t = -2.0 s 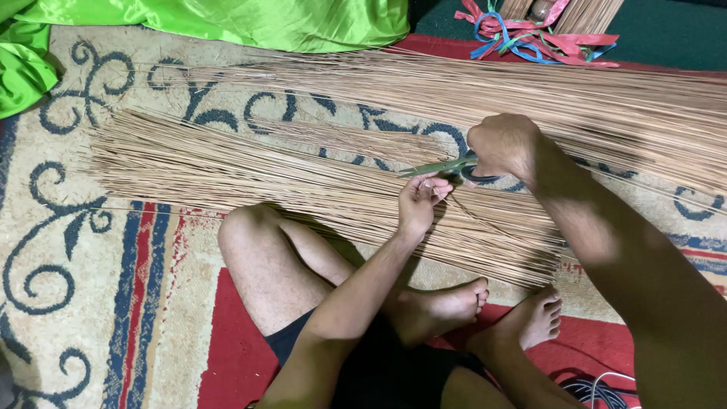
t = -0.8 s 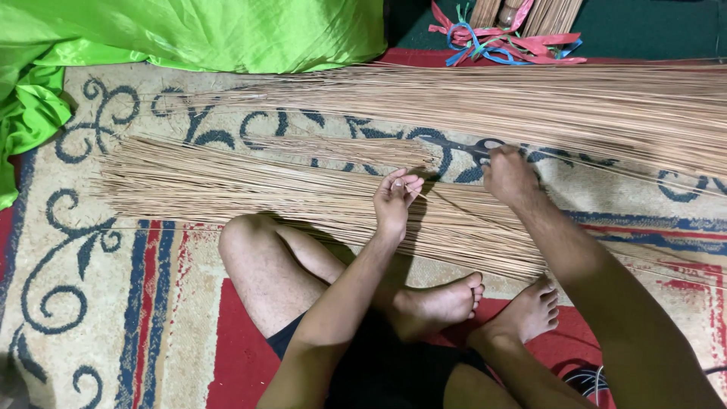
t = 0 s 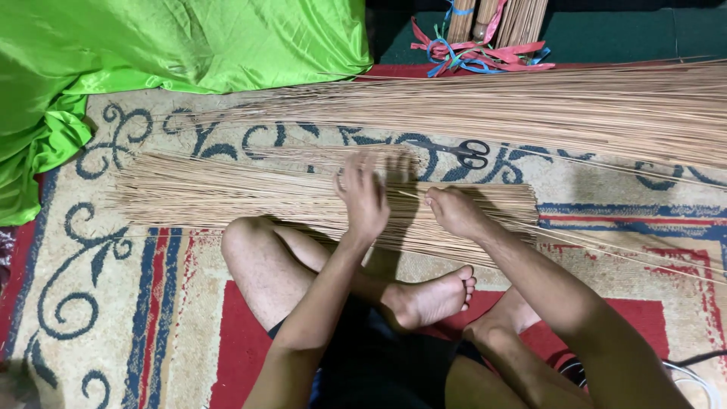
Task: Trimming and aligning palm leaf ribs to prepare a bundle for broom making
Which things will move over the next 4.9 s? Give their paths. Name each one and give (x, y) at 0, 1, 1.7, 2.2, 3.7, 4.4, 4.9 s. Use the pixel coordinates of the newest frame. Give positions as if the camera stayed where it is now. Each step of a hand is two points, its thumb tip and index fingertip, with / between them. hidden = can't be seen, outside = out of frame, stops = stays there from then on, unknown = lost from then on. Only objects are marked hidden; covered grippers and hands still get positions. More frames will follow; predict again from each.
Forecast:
few long palm leaf ribs: (505, 220) (508, 211) (423, 204) hidden hidden hidden hidden
left hand: (382, 181)/(373, 153) (400, 206)/(399, 205) (392, 206)/(396, 207) (374, 207)/(377, 206) (367, 188)/(368, 182) (355, 141)/(357, 136) (361, 131)/(359, 130)
right hand: (429, 202)/(426, 204) (446, 211)/(438, 207) (443, 213)/(442, 212) (457, 210)/(455, 208) (453, 191)/(453, 183) (465, 171)/(462, 153) (441, 157)/(439, 144)

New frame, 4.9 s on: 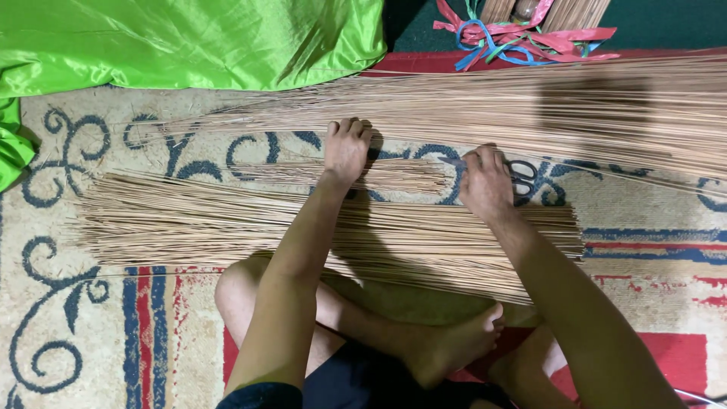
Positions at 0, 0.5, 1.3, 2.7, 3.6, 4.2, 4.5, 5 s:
few long palm leaf ribs: (437, 142) (432, 140) (528, 217) (449, 222) (448, 226) (466, 215) (460, 215) (392, 217)
left hand: (368, 140)/(366, 139) (365, 142)/(365, 142) (409, 231)/(407, 227) (430, 236)/(433, 234) (434, 242)/(434, 243) (437, 229)/(445, 230) (454, 229)/(457, 228) (447, 234)/(453, 232)
right hand: (467, 176)/(465, 160) (451, 174)/(451, 161) (451, 224)/(453, 221) (468, 238)/(468, 235) (470, 242)/(468, 240) (529, 234)/(530, 232) (577, 239)/(571, 238) (556, 241)/(553, 236)

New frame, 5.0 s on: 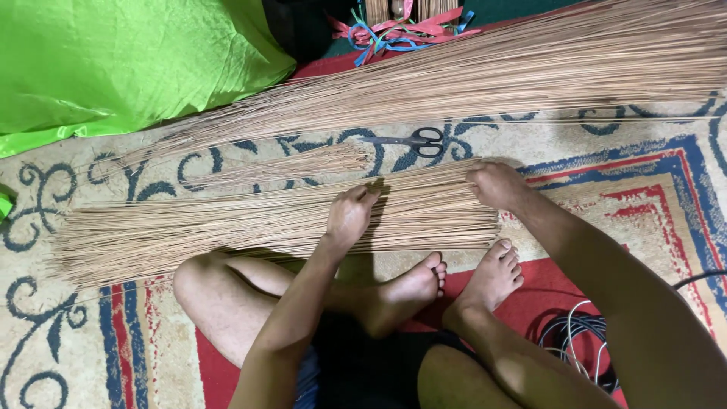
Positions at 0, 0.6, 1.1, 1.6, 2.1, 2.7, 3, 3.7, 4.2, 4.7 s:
few long palm leaf ribs: (329, 199) (326, 198) (316, 200) (300, 198) (296, 205) (294, 203) (293, 205) (285, 201) (271, 212) (371, 191)
left hand: (372, 200)/(378, 198) (371, 202)/(375, 199) (364, 194)/(367, 193) (358, 185)/(367, 182) (358, 186)/(370, 182) (358, 183)/(368, 181) (360, 182)/(370, 179) (357, 176)/(363, 180) (380, 200)/(379, 199) (349, 205)/(351, 201)
right hand: (473, 190)/(470, 187) (470, 190)/(471, 189) (474, 181)/(466, 168) (469, 146)/(480, 132) (470, 136)/(491, 122) (485, 131)/(498, 117) (484, 130)/(498, 115) (483, 129)/(490, 117) (402, 199)/(401, 193) (438, 191)/(423, 181)

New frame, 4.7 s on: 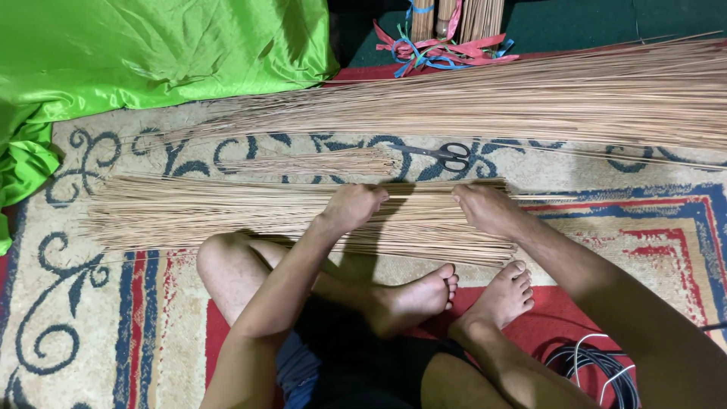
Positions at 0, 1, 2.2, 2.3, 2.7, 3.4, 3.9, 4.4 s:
few long palm leaf ribs: (398, 197) (408, 197) (472, 206) (479, 208) (445, 203) (474, 207) (468, 203) (438, 204)
left hand: (375, 207)/(378, 204) (388, 209)/(395, 201) (384, 209)/(395, 203) (381, 210)/(392, 204) (358, 213)/(367, 207) (380, 218)/(379, 213) (357, 178)/(354, 163) (357, 179)/(354, 163)
right hand: (463, 205)/(449, 193) (423, 204)/(420, 203) (417, 207)/(415, 207) (425, 208)/(419, 209) (464, 212)/(460, 217) (390, 195)/(388, 202) (389, 189)/(385, 195) (404, 175)/(400, 177)

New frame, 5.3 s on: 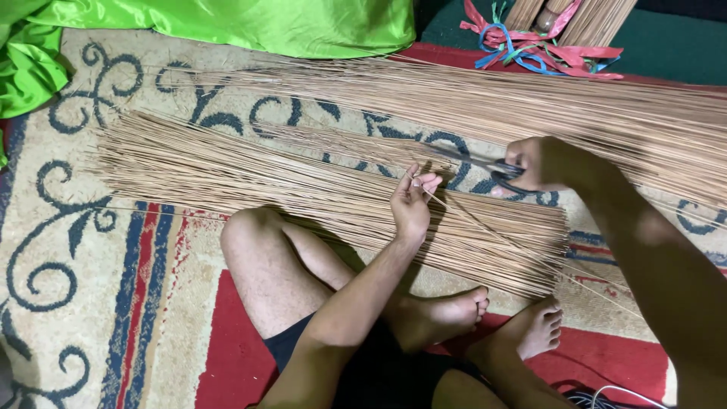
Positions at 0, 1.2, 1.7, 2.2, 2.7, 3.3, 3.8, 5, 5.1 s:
black-handled scissors: (486, 165) (459, 172) (449, 176) (489, 156) (499, 172) stops
few long palm leaf ribs: (505, 240) (497, 246) (504, 252) (502, 247) (502, 243) (551, 243) (571, 242) (547, 242) (541, 241)
left hand: (417, 182)/(416, 165) (425, 185)/(431, 170) (423, 191)/(433, 178) (411, 188)/(419, 175) (405, 182)/(412, 169) (405, 177)/(387, 151) (405, 199)/(407, 194) (450, 225)/(457, 222) (440, 222)/(449, 218)
right hand: (497, 198)/(512, 181) (471, 189)/(491, 179) (464, 194)/(479, 178) (504, 182)/(510, 174) (477, 200)/(474, 205) (465, 209)/(462, 211) (505, 226)/(499, 229) (471, 228)/(467, 229) (476, 228)/(474, 227)

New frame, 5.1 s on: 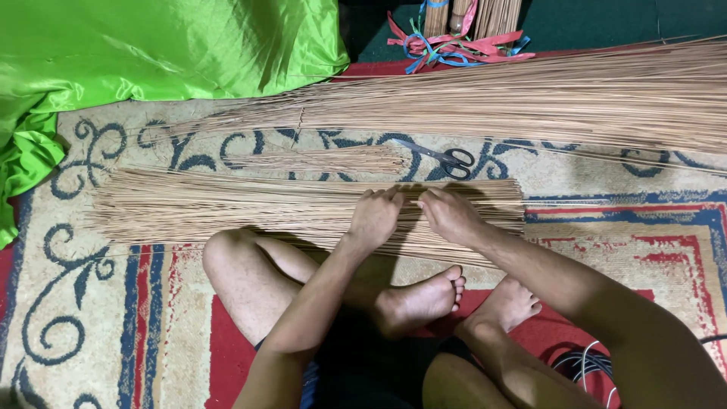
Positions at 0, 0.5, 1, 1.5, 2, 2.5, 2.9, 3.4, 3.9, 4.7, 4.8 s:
few long palm leaf ribs: (483, 207) (415, 202) (420, 208) hidden hidden hidden hidden hidden hidden hidden hidden
single long palm leaf rib: hidden hidden hidden hidden hidden hidden hidden (456, 135) (447, 133) (478, 169) (477, 171)
left hand: (392, 209)/(399, 204) (387, 209)/(394, 208) (383, 217)/(396, 214) (394, 215)/(392, 213) (394, 218)/(393, 211) (304, 147)/(303, 147) (307, 148)/(306, 147) (323, 163)/(319, 165) (320, 165)/(320, 166) (374, 181)/(375, 159) (380, 184)/(377, 182)
right hand: (424, 208)/(423, 208) (439, 209)/(438, 210) (444, 213)/(441, 212) (445, 215)/(444, 213) (444, 215)/(445, 207) (396, 186)/(397, 178) (384, 166)/(384, 157) (402, 143)/(402, 137) (403, 139)/(405, 137) (399, 172)/(394, 169) (398, 181)/(396, 181)

